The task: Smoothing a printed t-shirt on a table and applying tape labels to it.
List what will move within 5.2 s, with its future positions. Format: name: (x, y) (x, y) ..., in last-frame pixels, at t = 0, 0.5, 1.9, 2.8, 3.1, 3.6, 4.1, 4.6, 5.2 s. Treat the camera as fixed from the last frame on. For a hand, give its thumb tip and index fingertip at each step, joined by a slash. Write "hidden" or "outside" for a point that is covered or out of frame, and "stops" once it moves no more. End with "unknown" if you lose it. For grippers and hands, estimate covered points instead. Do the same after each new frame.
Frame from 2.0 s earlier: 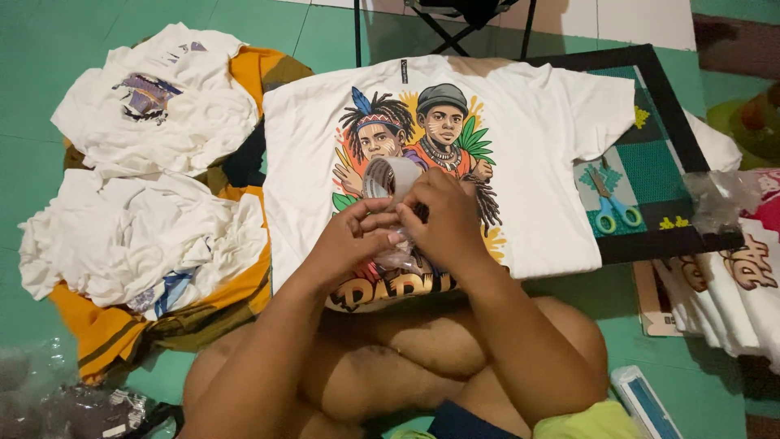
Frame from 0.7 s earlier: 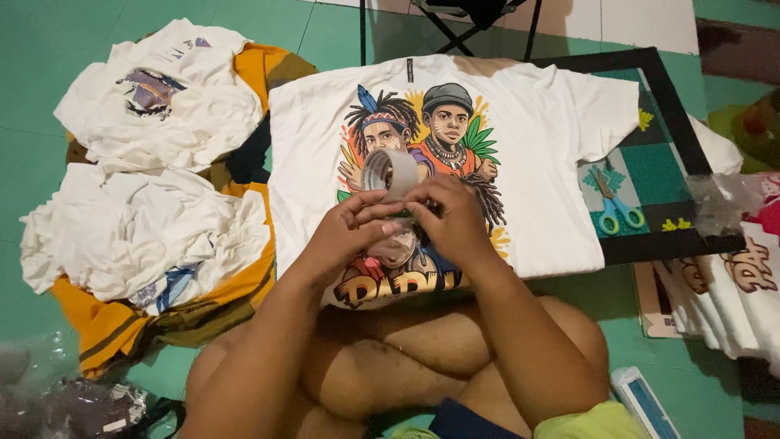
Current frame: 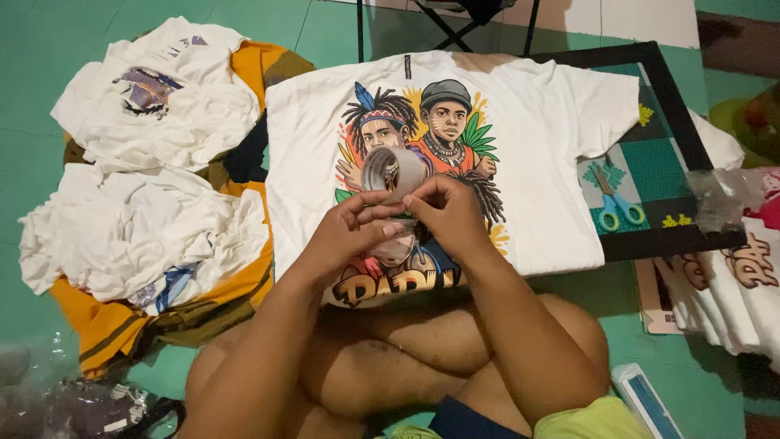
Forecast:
roll of clear tape: (391, 173) (392, 171) (654, 169) stops
piece of clear tape: (392, 244) (392, 240) (388, 224) (390, 225) (391, 224) (392, 225) (381, 222) stops
left hand: (393, 232)/(391, 196) (386, 226)/(387, 193) (378, 208)/(376, 186) (384, 211)/(385, 189) (384, 212)/(385, 189) (387, 212)/(385, 193) (373, 211)/(367, 189) (362, 200)/(358, 185) (363, 204)/(357, 185)
right hand: (407, 201)/(411, 198) (412, 198)/(428, 179) (641, 99)/(646, 82) (637, 107)/(631, 102) (647, 93)/(645, 93) (445, 209)/(426, 180) (397, 222)/(388, 207) (394, 228)/(391, 232) (397, 224)/(395, 206)

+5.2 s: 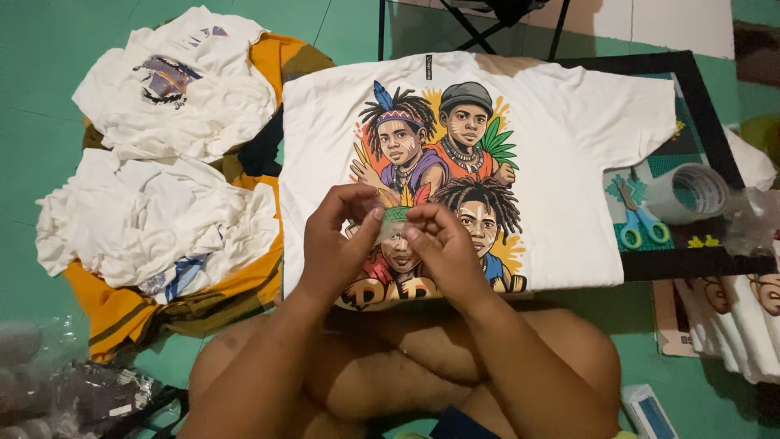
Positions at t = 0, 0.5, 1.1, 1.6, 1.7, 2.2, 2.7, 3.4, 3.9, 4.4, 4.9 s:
piece of clear tape: (392, 229) (389, 233) (385, 236) (406, 240) (405, 240) (416, 230) (419, 225) (418, 225) (416, 232) (411, 235) (409, 234)
left hand: (377, 209)/(372, 190) (382, 210)/(378, 191) (352, 195)/(358, 170) (395, 245)/(412, 208) (394, 239)/(408, 215) (398, 234)/(411, 225) (414, 242)/(420, 221) (415, 256)/(430, 233) (411, 244)/(427, 233) (403, 243)/(424, 231) (401, 242)/(421, 233)
right hand: (410, 231)/(409, 212) (396, 249)/(393, 246) (404, 243)/(403, 240) (415, 231)/(409, 230) (420, 233)/(412, 233) (437, 218)/(425, 197) (438, 212)/(429, 204) (425, 218)/(430, 205) (427, 224)/(429, 215) (421, 232)/(424, 222) (417, 240)/(420, 231)

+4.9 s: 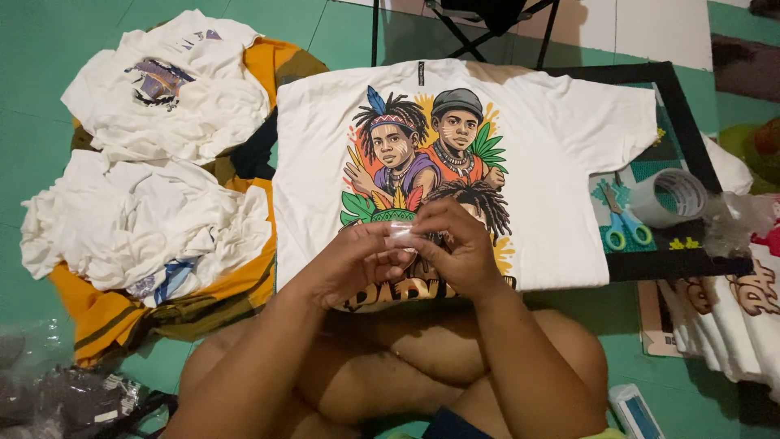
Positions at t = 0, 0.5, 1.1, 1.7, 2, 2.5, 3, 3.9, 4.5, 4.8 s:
left hand: (393, 242)/(413, 234) (402, 239)/(414, 236) (392, 231)/(399, 205) (400, 243)/(405, 208) (405, 243)/(410, 209) (406, 246)/(411, 210) (405, 243)/(413, 209) (409, 250)/(408, 202) (400, 235)/(407, 220) (402, 237)/(405, 223)
right hand: (409, 239)/(412, 231) (406, 241)/(409, 230) (413, 230)/(420, 208) (415, 228)/(414, 217) (419, 226)/(419, 212) (416, 232)/(414, 203) (416, 227)/(414, 218) (412, 230)/(409, 218) (416, 232)/(409, 223) (411, 233)/(397, 226)

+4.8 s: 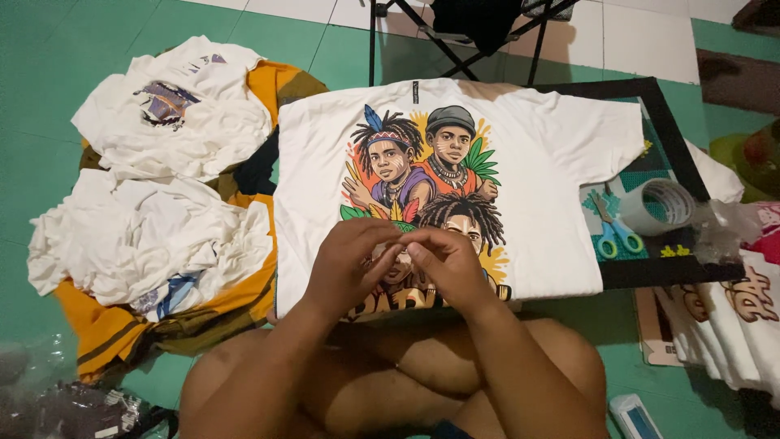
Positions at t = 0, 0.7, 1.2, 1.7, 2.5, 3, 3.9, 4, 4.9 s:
piece of clear tape: (397, 248) (400, 252) (371, 210) (374, 142) hidden hidden (376, 141) (373, 140) hidden
left hand: (400, 247)/(403, 234) (395, 251)/(400, 243) (357, 204)/(352, 204) (361, 150)/(360, 132) (357, 156)/(350, 128) (363, 156)/(350, 129) (359, 155)/(347, 129) (360, 155)/(347, 129) (368, 126)/(352, 109)
right hand: (409, 244)/(396, 237) (399, 266)/(391, 244) (385, 252)/(385, 207) (363, 185)/(374, 150) (367, 174)/(393, 115) (365, 182)/(379, 131) (361, 183)/(367, 144) (363, 183)/(364, 147) (364, 170)/(363, 129)

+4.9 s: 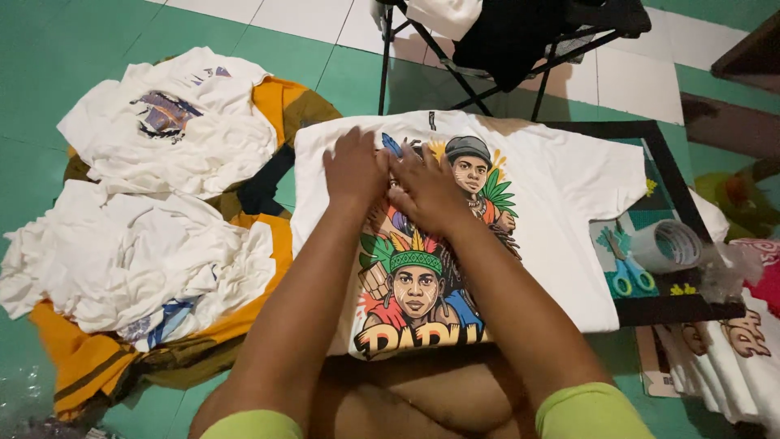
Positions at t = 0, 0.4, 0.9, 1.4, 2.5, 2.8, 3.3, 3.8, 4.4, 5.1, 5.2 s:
right hand: (387, 195)/(386, 155) (405, 168)/(414, 119) (402, 163)/(416, 117) (388, 190)/(394, 145) (380, 199)/(392, 143) (383, 185)/(402, 123) (381, 188)/(394, 142) (386, 171)/(409, 116) (386, 179)/(401, 132) (384, 181)/(398, 134) (384, 174)/(403, 122)

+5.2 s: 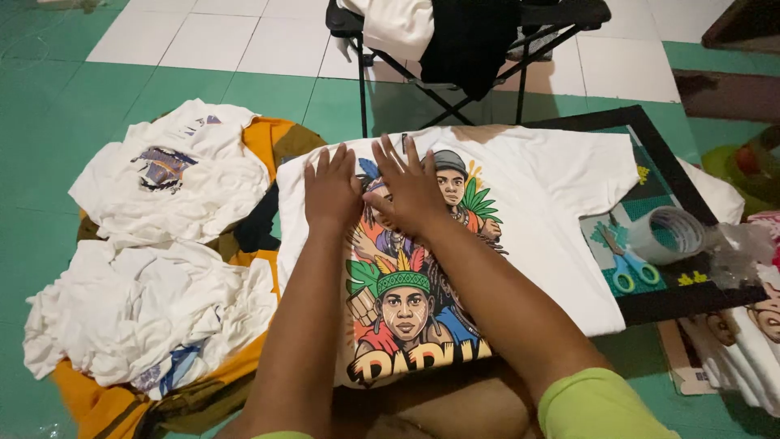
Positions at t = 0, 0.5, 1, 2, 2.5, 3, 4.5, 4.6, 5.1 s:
right hand: (360, 197)/(373, 144) (361, 198)/(372, 147) (402, 176)/(421, 120) (359, 206)/(368, 153) (356, 198)/(374, 135) (358, 200)/(377, 138) (363, 193)/(383, 137) (362, 188)/(383, 130) (363, 193)/(386, 137)

